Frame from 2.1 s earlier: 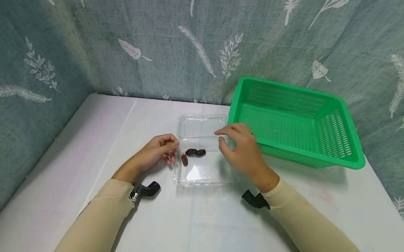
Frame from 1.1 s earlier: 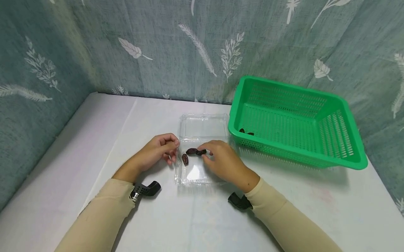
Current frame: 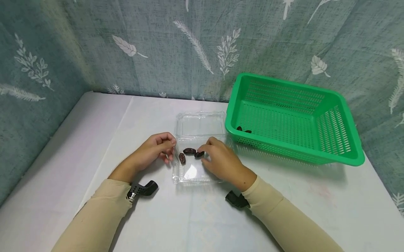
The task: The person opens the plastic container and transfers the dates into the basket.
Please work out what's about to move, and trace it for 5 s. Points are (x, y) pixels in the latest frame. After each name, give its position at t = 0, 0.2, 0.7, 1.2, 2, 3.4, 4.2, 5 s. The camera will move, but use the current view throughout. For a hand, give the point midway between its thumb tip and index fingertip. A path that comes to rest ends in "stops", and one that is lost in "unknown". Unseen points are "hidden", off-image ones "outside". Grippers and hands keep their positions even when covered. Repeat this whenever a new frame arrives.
dark brown date: (199, 154) (202, 157) (201, 157) (201, 148) (227, 123) (248, 120) hidden hidden
right hand: (195, 156) (196, 158) (194, 158) (194, 149) (220, 125) (241, 121) (239, 131) (235, 108)

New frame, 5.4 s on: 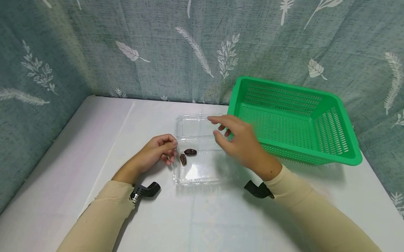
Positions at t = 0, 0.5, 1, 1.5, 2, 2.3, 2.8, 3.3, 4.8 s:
dark brown date: (191, 152) (191, 152) (191, 152) (190, 152) (191, 153) (191, 154) (193, 158) (193, 158) (201, 138)
right hand: (206, 127) (187, 147) (186, 152) (185, 154) (185, 156) (187, 157) (188, 159) (189, 159) (201, 136)

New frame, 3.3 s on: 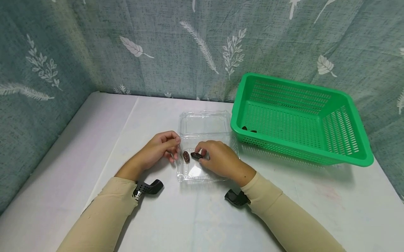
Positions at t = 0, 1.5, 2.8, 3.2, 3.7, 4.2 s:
dark brown date: (196, 156) (206, 136) (253, 108) (251, 121) (251, 129) hidden
right hand: (193, 157) (205, 134) (251, 108) (249, 119) (247, 126) (245, 130)

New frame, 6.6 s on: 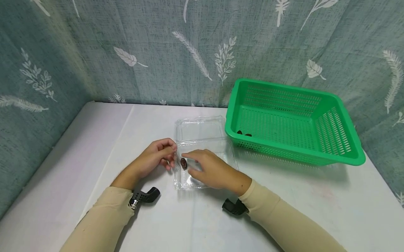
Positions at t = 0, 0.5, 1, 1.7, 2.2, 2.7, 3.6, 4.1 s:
reddish-brown date: (184, 164) (184, 165) (184, 168) (186, 168) (185, 171) (186, 170) (188, 161) (190, 156)
right hand: (181, 162) (180, 166) (180, 170) (180, 173) (182, 172) (183, 170) (184, 159) (188, 152)

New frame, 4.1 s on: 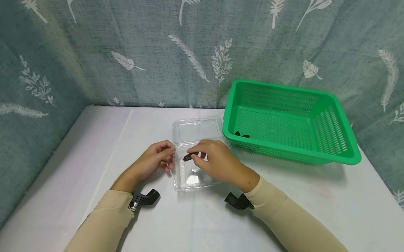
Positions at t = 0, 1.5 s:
reddish-brown date: (188, 157) (255, 135)
right hand: (185, 154) (250, 130)

